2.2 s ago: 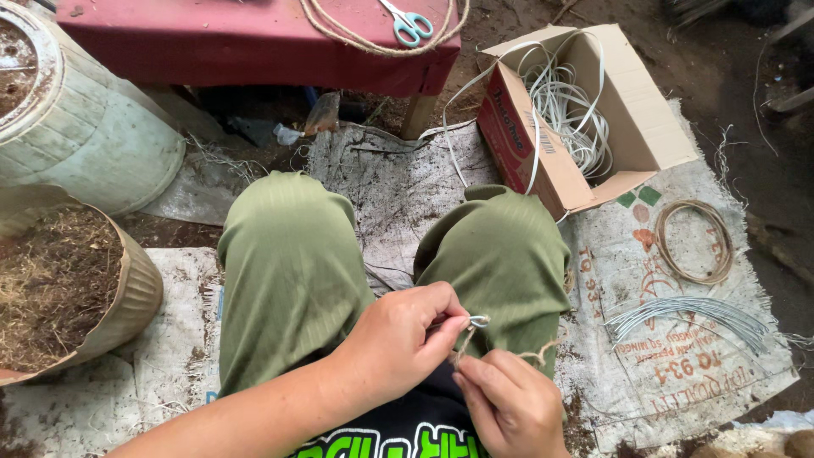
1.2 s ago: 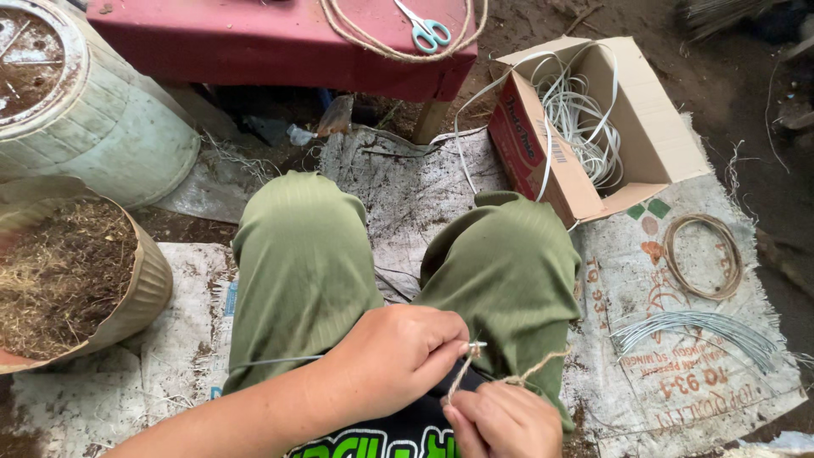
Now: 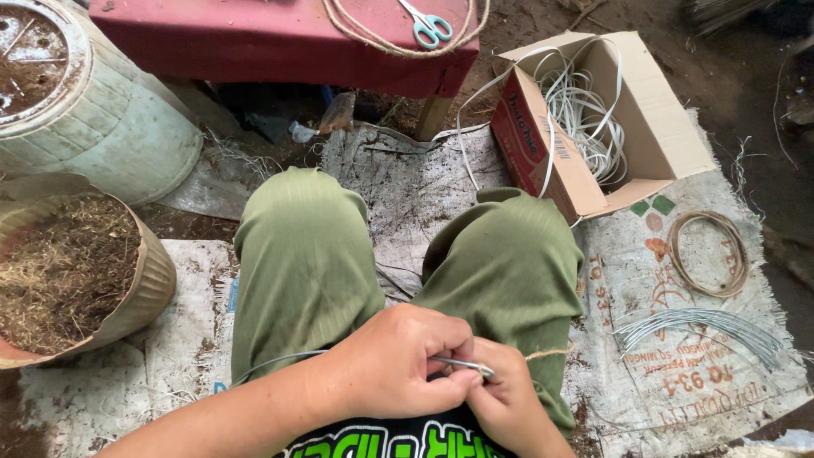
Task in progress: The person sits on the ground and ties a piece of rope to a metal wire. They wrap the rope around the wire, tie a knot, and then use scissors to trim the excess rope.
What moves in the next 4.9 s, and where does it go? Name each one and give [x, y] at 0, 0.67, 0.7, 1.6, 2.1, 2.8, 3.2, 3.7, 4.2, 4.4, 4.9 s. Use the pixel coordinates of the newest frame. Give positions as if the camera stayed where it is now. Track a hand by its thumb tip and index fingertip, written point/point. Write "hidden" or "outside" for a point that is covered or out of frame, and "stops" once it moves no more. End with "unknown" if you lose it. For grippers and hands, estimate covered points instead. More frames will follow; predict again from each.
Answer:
thin metal wire with looped end: [312, 352] [307, 355] [306, 354] [308, 355] [300, 352] [298, 339] [292, 333] [291, 337] [294, 340] [295, 335] [288, 335]
piece of jute rope: [534, 355] [466, 363] [465, 362] [471, 355] [459, 365] [460, 366] [462, 362] [461, 364] [464, 361] [465, 372] [465, 368]
left hand: [470, 383]/[453, 368] [458, 350]/[454, 350] [457, 351]/[454, 350] [462, 397]/[431, 393] [447, 371]/[428, 372] [454, 360]/[433, 366] [448, 374]/[438, 374] [453, 376]/[436, 375] [453, 375]/[445, 374] [456, 383]/[443, 385] [451, 384]/[437, 385]
right hand: [456, 374]/[444, 365] [474, 386]/[481, 384] [474, 387]/[478, 383] [487, 347]/[496, 339] [464, 397]/[466, 396] [461, 389]/[476, 390] [457, 374]/[462, 379] [473, 362]/[482, 360] [460, 369]/[462, 375] [460, 375]/[470, 379] [461, 377]/[471, 380]

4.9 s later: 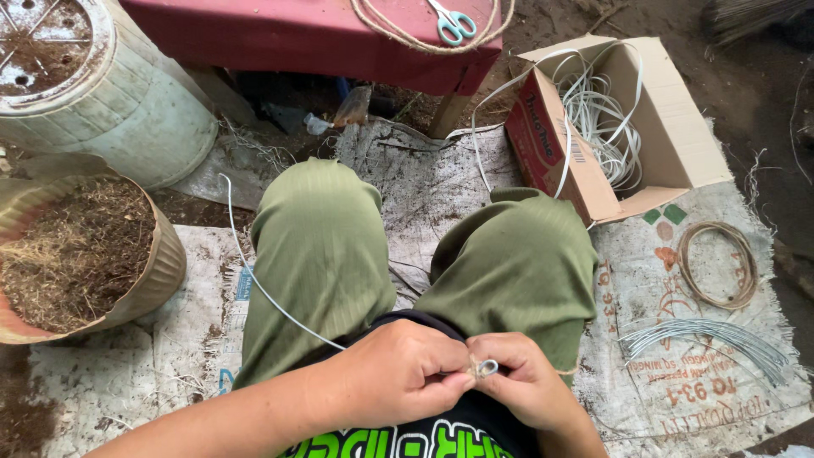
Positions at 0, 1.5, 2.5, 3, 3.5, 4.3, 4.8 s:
piece of jute rope: [476, 369] [472, 365] [467, 356] [468, 356] [465, 364] [466, 368] [464, 356]
left hand: [464, 384]/[449, 384] [463, 380]/[440, 379] [456, 372]/[438, 370] [453, 367]/[446, 371] [455, 371]/[435, 372] [449, 386]/[432, 386] [450, 365]/[434, 366]
right hand: [470, 377]/[480, 381] [483, 361]/[492, 358] [484, 349]/[499, 343] [465, 362]/[466, 362] [472, 375]/[491, 371] [473, 333]/[479, 334] [463, 384]/[469, 383]

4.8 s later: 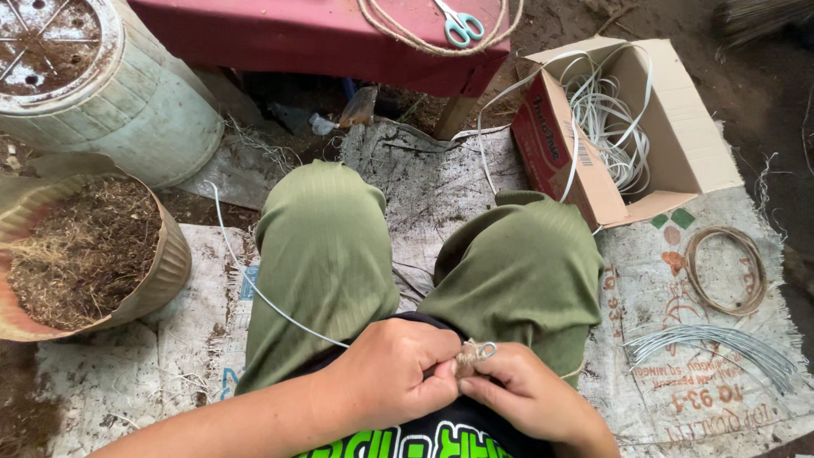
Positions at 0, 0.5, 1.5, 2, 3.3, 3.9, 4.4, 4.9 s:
thin metal wire with looped end: [300, 326] [290, 325] [281, 349] [294, 361] [479, 309] [273, 373] [280, 351] [281, 354]
piece of jute rope: [466, 360] [474, 367] [478, 345] [473, 368] [461, 344] [473, 345] [458, 368] [473, 357]
left hand: [452, 369]/[435, 370] [453, 388]/[441, 388] [462, 356]/[450, 384] [464, 380]/[445, 403] [454, 331]/[446, 350] [457, 366]/[448, 386] [457, 370]/[455, 375] [458, 365]/[443, 366]
right hand: [464, 388]/[470, 386] [472, 352]/[477, 363] [488, 351]/[487, 361] [468, 327]/[478, 336] [472, 389]/[472, 384] [480, 336]/[478, 340] [466, 368]/[476, 366] [467, 375]/[460, 371]

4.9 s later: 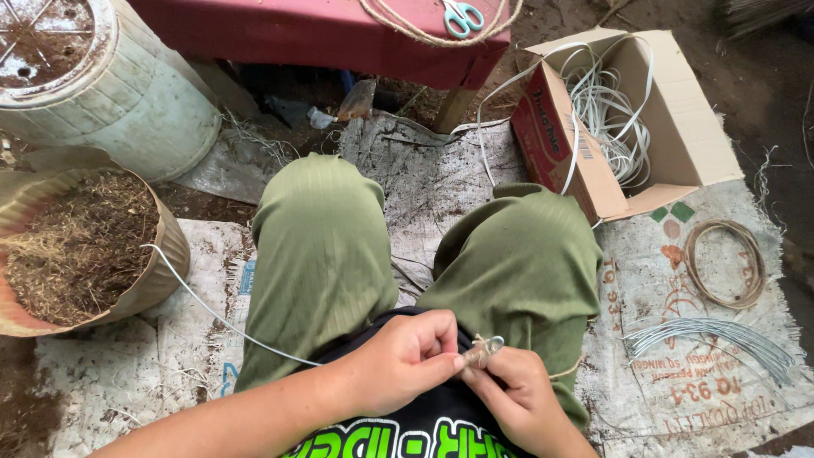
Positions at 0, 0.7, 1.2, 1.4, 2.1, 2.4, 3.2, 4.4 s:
thin metal wire with looped end: [282, 352] [281, 355] [269, 371] [269, 372] [298, 352] [260, 373] [280, 365] [482, 302]
piece of jute rope: [474, 355] [475, 360] [477, 355] [475, 350] [489, 385] [476, 340] [486, 374] [468, 329]
left hand: [460, 363]/[445, 364] [460, 356]/[443, 361] [459, 355]/[448, 362] [460, 356]/[451, 364] [469, 389]/[456, 400] [466, 354]/[464, 372] [471, 384]/[459, 390] [453, 338]/[445, 336]
right hand: [469, 373]/[461, 369] [473, 381]/[468, 380] [476, 372]/[469, 371] [483, 365]/[478, 367] [480, 368]/[487, 367] [467, 370]/[476, 366] [483, 358]/[484, 360] [475, 339]/[474, 340]

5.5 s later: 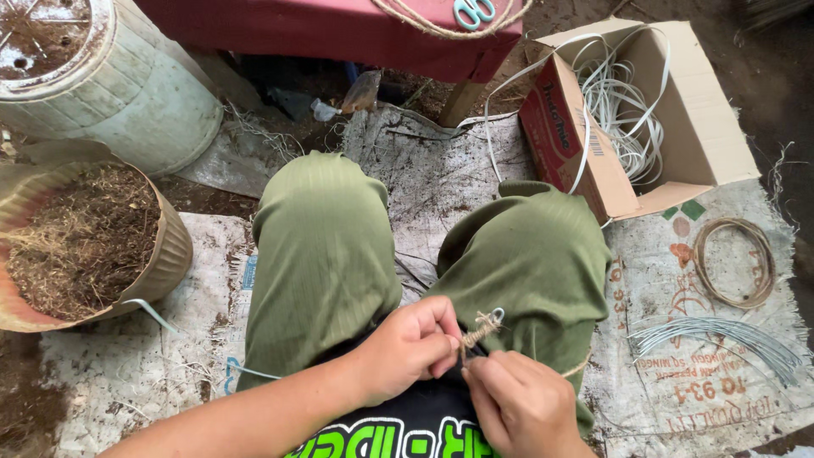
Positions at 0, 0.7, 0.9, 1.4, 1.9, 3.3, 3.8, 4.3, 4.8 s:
thin metal wire with looped end: [267, 375] [271, 361] [263, 334] [468, 192] [477, 175] [472, 60] [489, 101] [492, 107] [494, 110]
piece of jute rope: [471, 337] [476, 326] [467, 291] [456, 234] [464, 189] [476, 119] [484, 152] [489, 136] [493, 139]
teal-handled scissors: [468, 6] [468, 6] [468, 6] [468, 6] [468, 6] [509, 133] [506, 224] [491, 220] [491, 223]
left hand: [457, 346]/[454, 342] [460, 340]/[450, 334] [453, 303]/[450, 307] [436, 224]/[441, 236] [447, 187]/[443, 196] [450, 94]/[452, 106] [470, 128]/[470, 140] [477, 137]/[473, 147] [480, 140]/[476, 150]
right hand: [470, 375]/[475, 372] [464, 349]/[462, 353] [459, 329]/[453, 334] [462, 262]/[470, 233] [468, 200]/[487, 190] [522, 150]/[510, 129] [498, 249]/[498, 201] [477, 246]/[478, 213] [475, 249]/[486, 216]

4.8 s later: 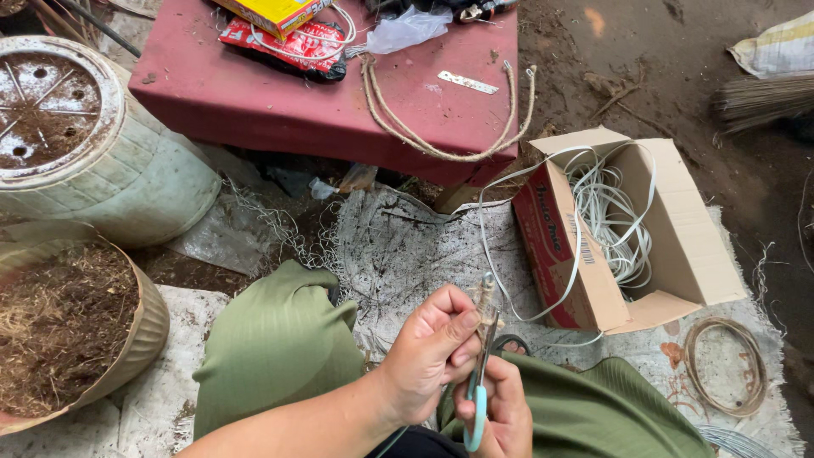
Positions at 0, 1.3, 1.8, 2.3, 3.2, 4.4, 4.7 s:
thin metal wire with looped end: [486, 282] [468, 269] [459, 258] [509, 316] [562, 438] [554, 409] [552, 403]
piece of jute rope: [483, 313] [478, 344] [463, 320] [491, 339] [535, 426] [509, 422] [515, 396]
teal-handled scissors: [480, 382] [479, 155] [465, 138] stops
left hand: [470, 314]/[467, 320] [450, 303]/[454, 313] [438, 284]/[443, 294] [474, 330]/[481, 333] [508, 425]/[492, 421] [504, 433]/[485, 434] [490, 401]/[484, 405]
right hand: [462, 406]/[475, 360] [481, 178]/[504, 160] [473, 183]/[479, 179] [487, 355]/[483, 378] [522, 404]/[527, 418] [521, 421]/[527, 422] [497, 436]/[497, 431]

